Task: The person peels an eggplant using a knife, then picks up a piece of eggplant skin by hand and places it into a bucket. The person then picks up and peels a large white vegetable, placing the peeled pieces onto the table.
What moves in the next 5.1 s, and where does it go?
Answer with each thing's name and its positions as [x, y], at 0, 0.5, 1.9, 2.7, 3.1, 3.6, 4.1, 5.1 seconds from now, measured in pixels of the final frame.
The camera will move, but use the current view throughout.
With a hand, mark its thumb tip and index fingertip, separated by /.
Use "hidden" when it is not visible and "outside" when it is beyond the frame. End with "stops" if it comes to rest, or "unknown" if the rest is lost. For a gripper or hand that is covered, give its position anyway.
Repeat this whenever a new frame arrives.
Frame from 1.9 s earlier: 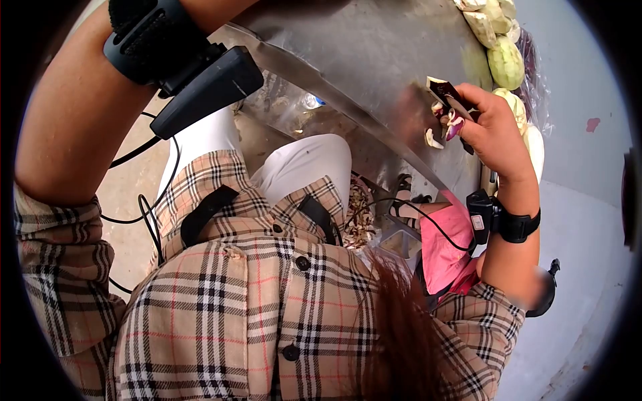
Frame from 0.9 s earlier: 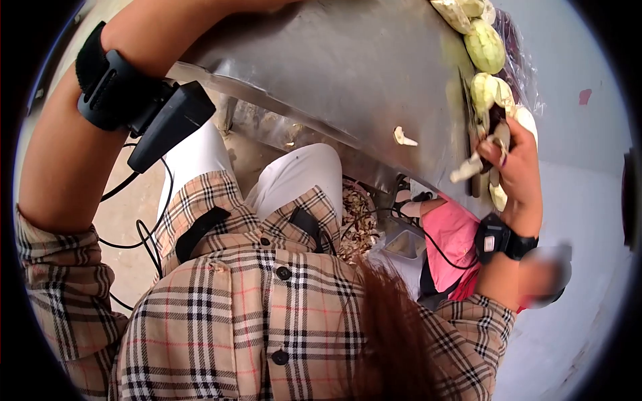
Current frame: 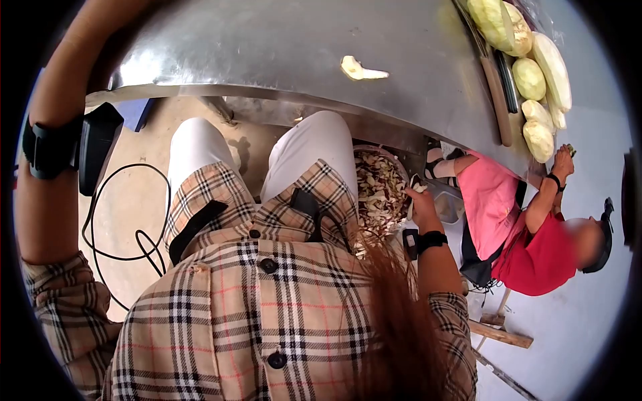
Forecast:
small pale eggplant scrap: [359, 70] [359, 70] [382, 108] hidden hidden hidden hidden hidden
right hand: [406, 187]/[408, 186] [402, 204]/[399, 197] [368, 114]/[374, 98] [417, 183]/[419, 181] [399, 204]/[403, 202] [477, 152]/[489, 149] [495, 107]/[509, 93] [499, 111]/[508, 100]

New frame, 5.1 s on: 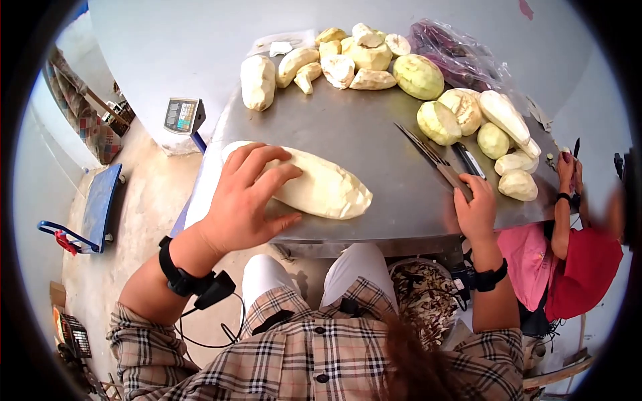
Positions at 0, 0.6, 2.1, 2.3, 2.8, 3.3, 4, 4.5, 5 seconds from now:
large long peeled white eggplant: [299, 180] [286, 207] [286, 211] [283, 207] [266, 164] [266, 164] [274, 163] [280, 164] [283, 163]
left hand: [287, 215]/[300, 171] [289, 246]/[283, 218] [288, 235]/[296, 192] [288, 229]/[283, 178] [284, 192]/[243, 138] [283, 192]/[243, 139] [288, 192]/[260, 137] [289, 189]/[269, 137] [290, 189]/[268, 135]
right hand: [458, 189]/[462, 178] [460, 189]/[462, 177] [462, 190]/[465, 178] [457, 190]/[459, 175] [351, 218]/[352, 170] [343, 220]/[344, 173] [455, 284]/[461, 280] [429, 250]/[417, 238] [380, 213]/[358, 192]

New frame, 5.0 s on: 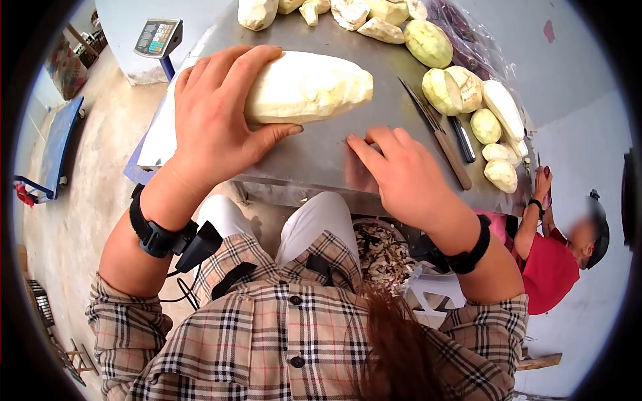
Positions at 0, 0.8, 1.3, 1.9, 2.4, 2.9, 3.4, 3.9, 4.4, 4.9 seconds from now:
large long peeled white eggplant: [283, 89] [286, 95] [288, 95] [287, 94] [285, 102] [294, 101] [295, 101] [293, 107] [287, 123] [285, 126]
left hand: [282, 124]/[273, 51] [279, 125]/[284, 60] [281, 126]/[287, 61] [280, 128]/[278, 57] [273, 133]/[280, 66] [278, 124]/[296, 68] [278, 123]/[298, 66] [294, 124]/[300, 71] [289, 127]/[295, 76] [289, 129]/[296, 79]
right hand: [379, 171]/[359, 142] [443, 242]/[443, 232] [383, 181]/[401, 132] [338, 204]/[344, 141] [405, 252]/[408, 246] [473, 224]/[432, 221] [456, 220]/[451, 222] [434, 173]/[434, 161] [350, 225]/[336, 237] [367, 205]/[367, 203]

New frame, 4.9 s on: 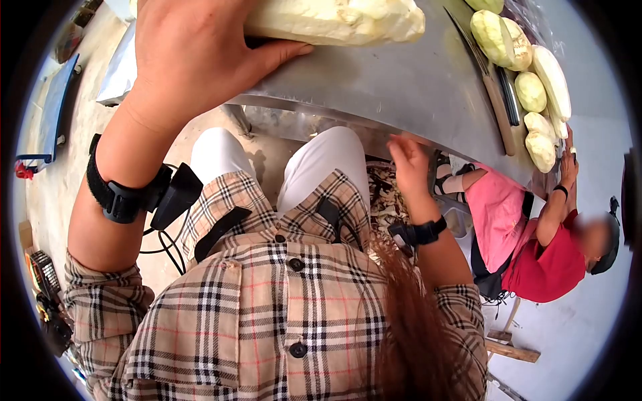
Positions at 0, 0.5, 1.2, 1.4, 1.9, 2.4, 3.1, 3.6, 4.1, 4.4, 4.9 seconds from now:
large long peeled white eggplant: [296, 19] [296, 8] [292, 16] [291, 16] outside outside outside outside outside outside outside
knife with brown handle: [485, 76] [485, 76] [475, 80] [475, 82] [452, 76] [467, 66] outside outside outside outside outside
left hand: [301, 29]/outside [290, 31]/outside [259, 54]/outside [243, 62]/outside [276, 49]/outside unknown
right hand: [389, 147]/[389, 145] [507, 144]/[509, 140] [481, 106]/[491, 95] [482, 107]/[489, 97] [463, 106]/[473, 89] [473, 92]/[486, 86] outside outside outside outside outside

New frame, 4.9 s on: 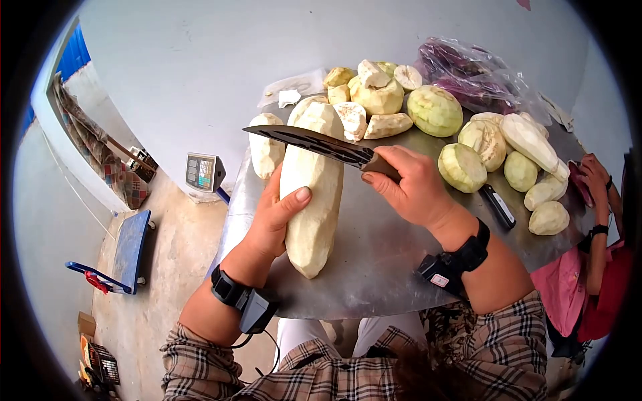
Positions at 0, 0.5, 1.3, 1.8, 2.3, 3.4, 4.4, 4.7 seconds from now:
knife with brown handle: [356, 156] [344, 171] [358, 160] [350, 166] [361, 148] [356, 156] [351, 171] [344, 182]
right hand: [362, 178]/[374, 165] [356, 194]/[365, 171] [364, 179]/[376, 159] [360, 187]/[370, 166] [369, 170]/[380, 157] [365, 177]/[374, 158] [361, 192]/[368, 172] [355, 202]/[362, 182]

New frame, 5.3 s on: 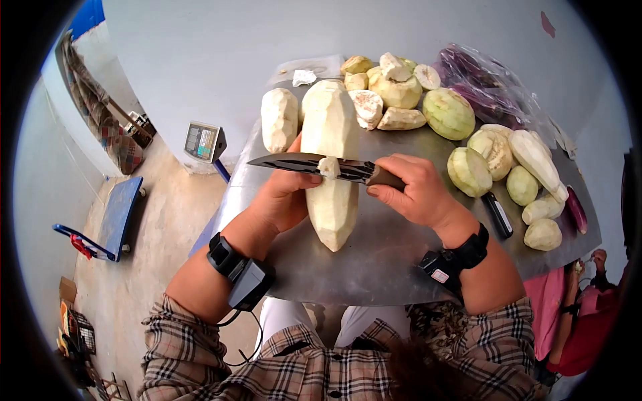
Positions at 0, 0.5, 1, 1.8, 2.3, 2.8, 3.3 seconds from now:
large long peeled white eggplant: [330, 160] [325, 169] [327, 164] [282, 148] [280, 148] [282, 148] [315, 168]
knife with brown handle: [358, 171] [365, 156] [402, 121] [397, 148] [392, 160] [388, 155] [401, 126]
left hand: [320, 182]/[326, 126] [314, 174]/[329, 136] [305, 176]/[327, 131] [261, 139]/[281, 126] [264, 143]/[270, 121] [266, 145]/[271, 118] [305, 146]/[320, 138]
right hand: [370, 190]/[377, 172] [380, 179]/[383, 162] [406, 143]/[414, 138] [404, 165]/[403, 147] [408, 171]/[403, 153] [402, 171]/[398, 154] [407, 151]/[406, 130]

